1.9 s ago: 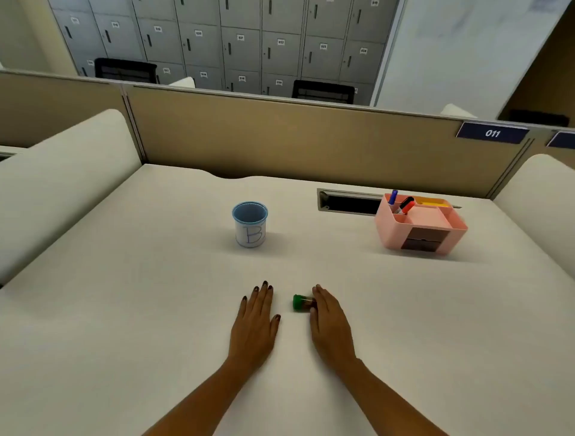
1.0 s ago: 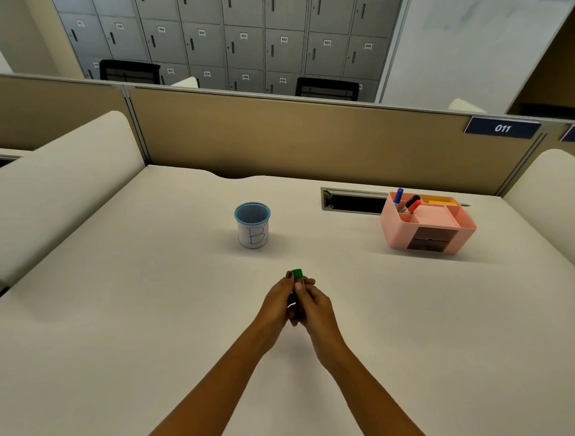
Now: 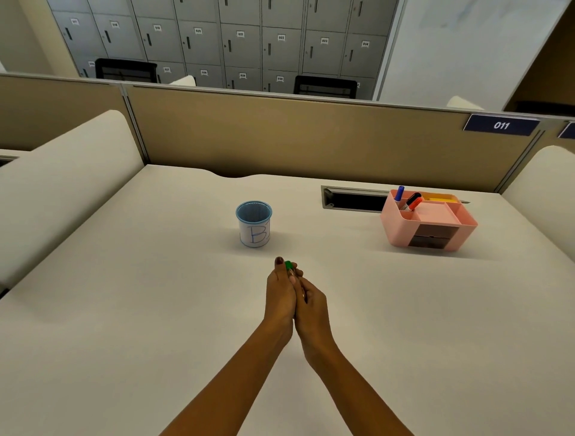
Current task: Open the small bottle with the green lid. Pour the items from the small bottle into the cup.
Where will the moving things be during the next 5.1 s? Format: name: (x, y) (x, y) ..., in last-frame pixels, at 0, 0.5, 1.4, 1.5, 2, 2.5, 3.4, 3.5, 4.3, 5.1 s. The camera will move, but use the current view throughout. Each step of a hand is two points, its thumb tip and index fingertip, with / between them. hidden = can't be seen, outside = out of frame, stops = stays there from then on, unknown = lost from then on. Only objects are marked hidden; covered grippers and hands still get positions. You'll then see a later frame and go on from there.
small clear bottle: (293, 280) (290, 269) (300, 269) (301, 269) (305, 275) (312, 274) (291, 223) (285, 217) (266, 203) (267, 201)
green bottle lid: (288, 265) (284, 253) (287, 243) (287, 242) (270, 256) (280, 310) stops
left hand: (280, 259)/(300, 269) (277, 249)/(298, 256) (277, 240)/(296, 236) (276, 239)/(296, 235) (267, 257)/(273, 251) (284, 315)/(282, 302) (261, 249)/(236, 236) (261, 244)/(233, 231) (266, 230)/(243, 215) (266, 234)/(243, 218)
right hand: (290, 281)/(282, 279) (289, 276)/(283, 266) (290, 271)/(291, 256) (292, 273)/(292, 256) (304, 280)/(299, 268) (312, 283)/(309, 270) (298, 228)/(301, 223) (293, 220)/(300, 218) (270, 202)/(280, 195) (269, 203)/(281, 192)

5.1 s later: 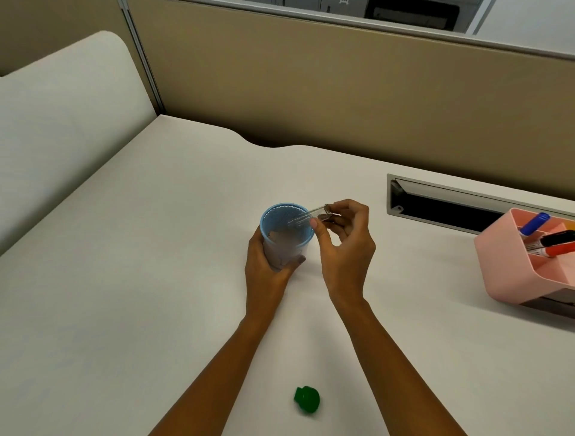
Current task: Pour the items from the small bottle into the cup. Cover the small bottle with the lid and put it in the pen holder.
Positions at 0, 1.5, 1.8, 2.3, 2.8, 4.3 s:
small clear bottle: (310, 216) (358, 279) (358, 320) (341, 367) (321, 383) (314, 408)
green bottle lid: (307, 399) (307, 399) (308, 399) (287, 363) (288, 348) (317, 362)
left hand: (301, 256)/(270, 226) (308, 351)/(316, 325) (321, 411)/(331, 384) (290, 373)/(289, 343) (276, 350)/(286, 335) (308, 358)/(324, 350)
right hand: (313, 219)/(335, 205) (366, 285)/(392, 276) (363, 327)/(386, 319) (347, 381)/(370, 375) (323, 398)/(346, 389) outside/(312, 357)

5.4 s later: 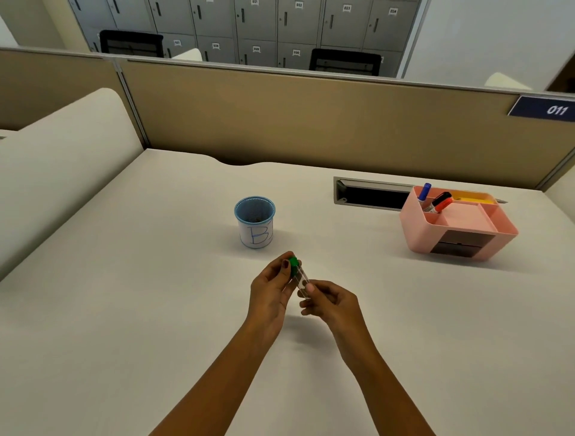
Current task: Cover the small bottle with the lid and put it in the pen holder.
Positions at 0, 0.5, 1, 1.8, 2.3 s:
small clear bottle: (301, 279) (379, 264) (434, 255) (484, 211) (483, 216)
green bottle lid: (294, 263) (380, 248) (435, 239) (481, 196) (480, 203)
left hand: (287, 265)/(292, 254) (333, 273)/(323, 257) (348, 296)/(333, 268) stops
right hand: (307, 286)/(303, 283) (381, 276)/(382, 269) (434, 265)/(440, 260) (488, 209)/(500, 207) (489, 214)/(502, 214)

